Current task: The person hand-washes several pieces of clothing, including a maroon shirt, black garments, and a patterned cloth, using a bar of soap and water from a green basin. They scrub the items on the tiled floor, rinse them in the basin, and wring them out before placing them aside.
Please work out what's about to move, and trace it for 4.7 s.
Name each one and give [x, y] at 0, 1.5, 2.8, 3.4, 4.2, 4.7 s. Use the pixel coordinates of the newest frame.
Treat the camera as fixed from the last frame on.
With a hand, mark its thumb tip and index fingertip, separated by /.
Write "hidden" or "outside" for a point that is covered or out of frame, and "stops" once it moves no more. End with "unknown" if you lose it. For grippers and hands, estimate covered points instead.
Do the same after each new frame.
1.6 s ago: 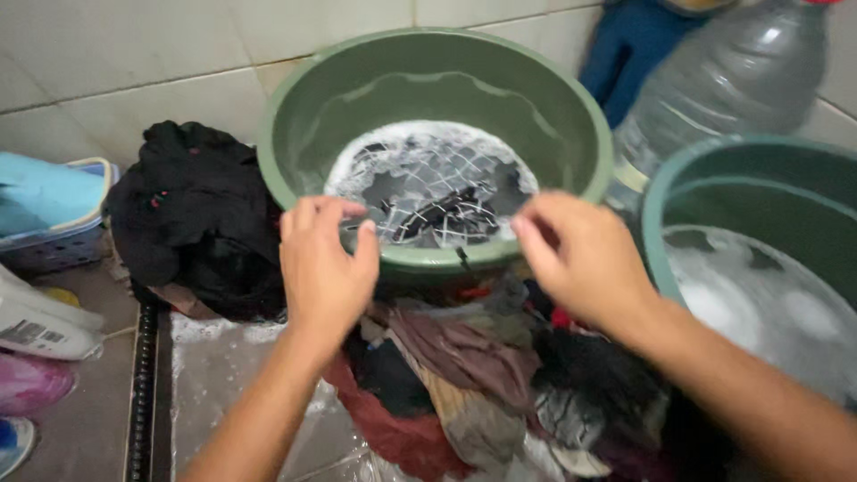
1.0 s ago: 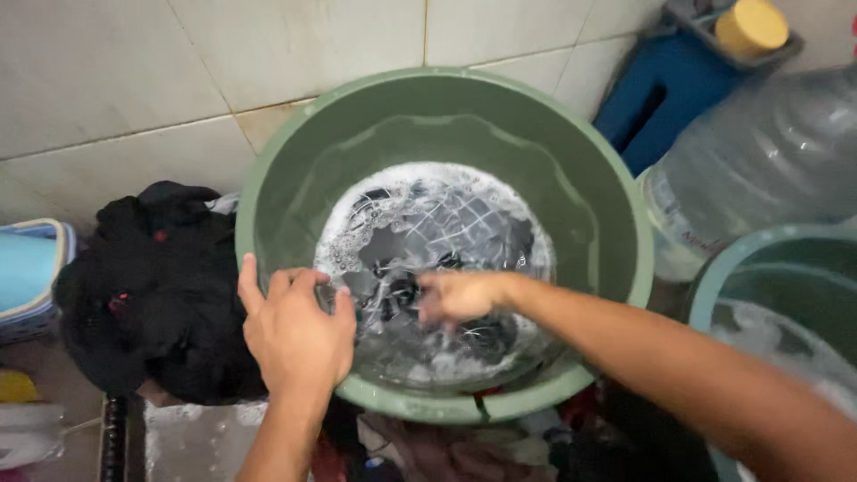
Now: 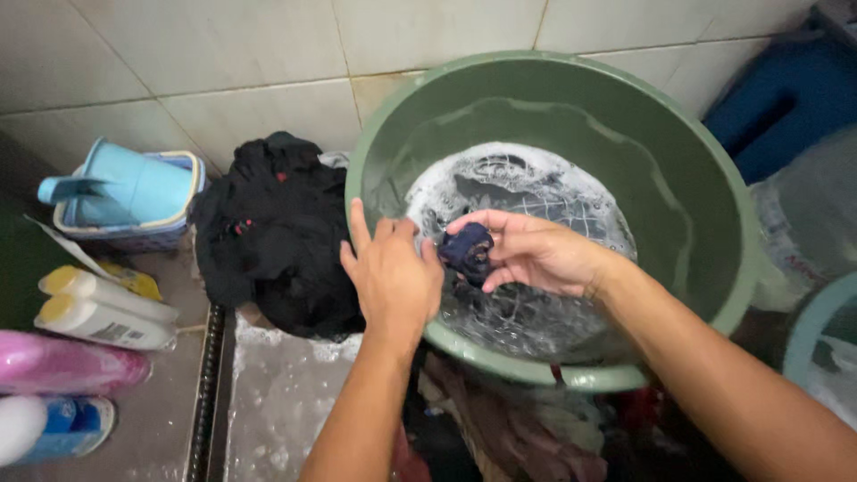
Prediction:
navy blue sock: [467, 252] [331, 458] [353, 428] [335, 460] [342, 451] [310, 469]
pink scrub brush: hidden outside [411, 459] [326, 425] [335, 379] outside
left hand: [428, 244]/[416, 233] outside [323, 445]/[335, 435] outside outside outside
right hand: [488, 250]/[452, 227] outside [415, 456]/[428, 414] [341, 401]/[355, 401] [337, 394]/[329, 368] outside/[353, 443]

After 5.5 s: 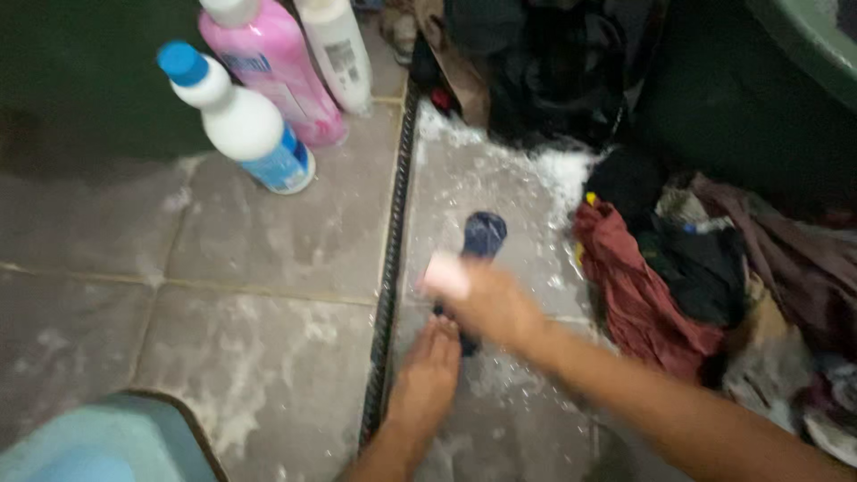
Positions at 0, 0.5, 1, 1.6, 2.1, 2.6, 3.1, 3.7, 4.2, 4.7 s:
navy blue sock: [478, 254] [471, 281] [472, 285] outside [854, 316] outside stops
pink scrub brush: [447, 277] [512, 187] [523, 252] [537, 329] stops
black and grey grid-patterned cloth: outside outside outside outside outside outside outside [787, 82] [785, 89] [719, 146]
left hand: [441, 351]/[446, 318] [438, 355]/[452, 319] [435, 313]/[442, 294] [736, 264]/[733, 234] [782, 254]/[778, 226] outside outside [766, 25]/[732, 23] [757, 35]/[720, 33] [752, 45]/[721, 42]
right hand: [461, 254]/[446, 220] [483, 227]/[473, 202] [508, 339]/[523, 271] outside outside outside [747, 154]/[704, 150] [765, 123]/[742, 77] [704, 199]/[693, 196] [675, 168]/[677, 135]

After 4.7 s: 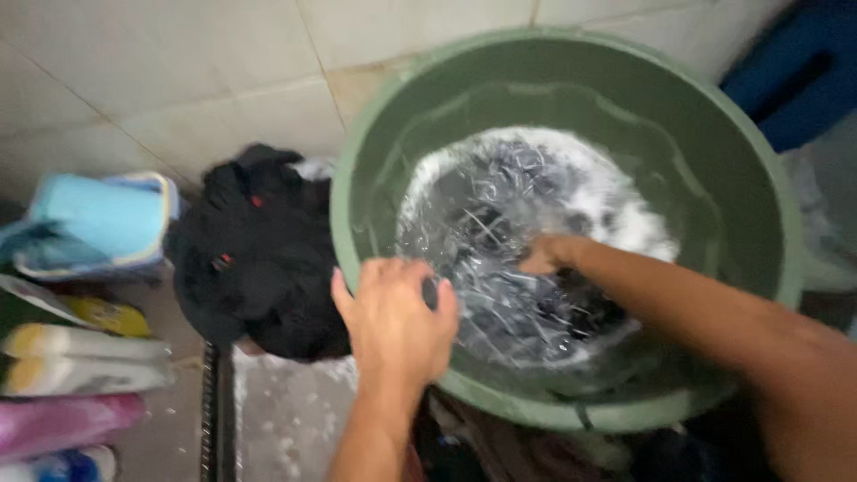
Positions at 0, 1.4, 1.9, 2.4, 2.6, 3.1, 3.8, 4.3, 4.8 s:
black and grey grid-patterned cloth: [522, 268] outside outside [267, 447] stops
black sock: hidden hidden hidden hidden hidden hidden hidden [461, 328] outside
navy blue sock: hidden hidden hidden hidden hidden hidden hidden [509, 328] outside
left hand: [444, 290]/[427, 281] [198, 417]/[240, 382] [245, 447]/[222, 422] [418, 260]/[362, 216] [433, 260]/[403, 239] [434, 271]/[405, 255] [435, 274]/[409, 259] [410, 218]/[404, 225] outside/[301, 479]
right hand: [506, 280]/[503, 240] outside [263, 438]/[300, 388] [573, 188]/[570, 187] [561, 201]/[567, 182] [524, 313]/[528, 295] [481, 276]/[462, 265] [480, 294]/[476, 338] outside

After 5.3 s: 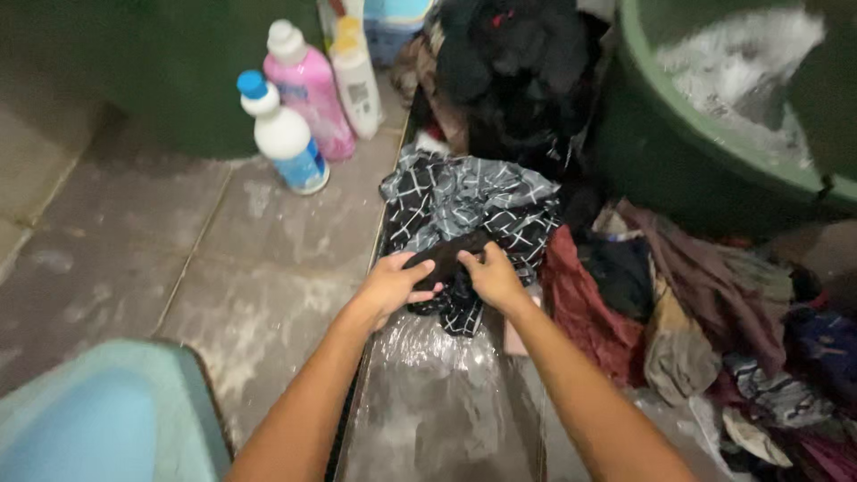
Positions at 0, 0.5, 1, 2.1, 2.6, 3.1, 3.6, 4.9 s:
pink scrub brush: [520, 335] [520, 335] [520, 335] [520, 335] [520, 335] [522, 316] [529, 293] [524, 277]
black sock: [447, 257] [433, 255] [401, 282] [431, 317] [455, 312] [454, 324] [465, 329] [473, 321]
navy blue sock: hidden hidden hidden [460, 278] [460, 278] [460, 278] [460, 278] [442, 294]
left hand: [432, 264]/[438, 264] [421, 232]/[436, 251] [387, 278]/[395, 266] [415, 305]/[437, 301] [410, 314]/[408, 321] [432, 353]/[426, 328] [437, 353]/[431, 345] [430, 321]/[410, 306]
right hand: [462, 255]/[465, 251] [427, 267]/[441, 251] [427, 274]/[416, 272] [440, 292]/[436, 291] [513, 286]/[509, 284] [506, 337]/[528, 304] [500, 305]/[495, 293] [509, 323]/[512, 283]

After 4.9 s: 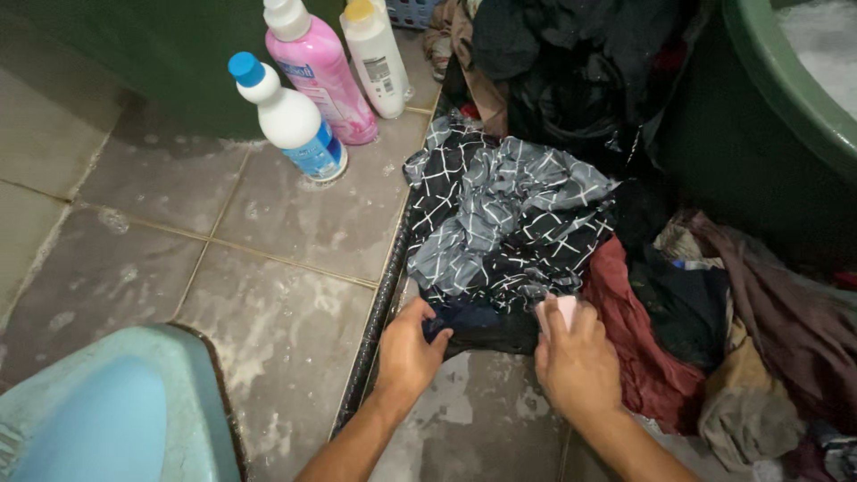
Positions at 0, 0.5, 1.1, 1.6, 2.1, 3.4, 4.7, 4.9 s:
pink scrub brush: [557, 313] [557, 405] [557, 405] [557, 405] [557, 405] [557, 405] [467, 367] [539, 321]
navy blue sock: [458, 319] [444, 298] [464, 305] [452, 300] [467, 307] [468, 335] [501, 343] [484, 342]
left hand: [450, 330]/[429, 313] [451, 286]/[430, 273] [468, 286]/[465, 271] [458, 287]/[435, 273] [461, 294]/[453, 288] [438, 308]/[431, 300] [430, 373]/[452, 343] [426, 380]/[446, 347]
right hand: [539, 340]/[546, 296] [513, 316]/[509, 295] [585, 341]/[575, 332] [473, 287]/[469, 280] [500, 286]/[502, 276] [499, 321]/[496, 305] [457, 384]/[459, 337] [529, 311]/[532, 292]

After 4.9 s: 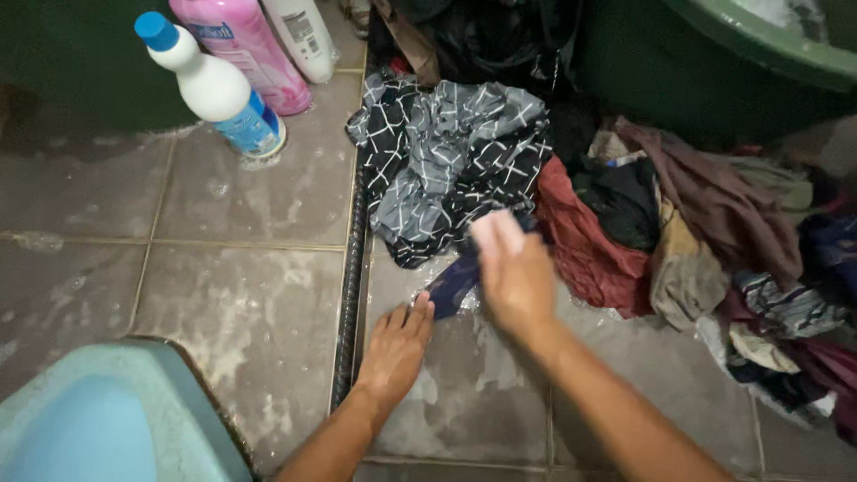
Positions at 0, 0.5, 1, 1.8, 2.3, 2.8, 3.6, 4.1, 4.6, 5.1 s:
pink scrub brush: [497, 234] [518, 237] [461, 292] [513, 238] [526, 268] [526, 317] stops
black and grey grid-patterned cloth: [451, 161] [451, 161] [451, 161] [451, 161] [451, 161] [451, 161] [448, 192] [350, 218] [351, 239] [405, 210]
navy blue sock: [455, 283] [459, 285] [427, 306] [450, 281] [451, 269] [755, 226] hidden hidden hidden hidden
left hand: [412, 344]/[424, 308] [417, 339]/[418, 339] [412, 335]/[410, 338] [416, 328]/[416, 319] [406, 278]/[403, 269] [472, 251]/[449, 200] [418, 288]/[379, 245] [188, 252]/[168, 246] [281, 319]/[220, 254] [415, 286]/[379, 250]
right hand: [490, 247]/[489, 231] [506, 253]/[513, 223] [494, 247]/[495, 220] [479, 265]/[483, 251] [503, 287]/[531, 240] [801, 271]/[788, 250] [401, 216]/[402, 197] [483, 232]/[492, 168] [374, 282]/[345, 250] [500, 170]/[496, 142]

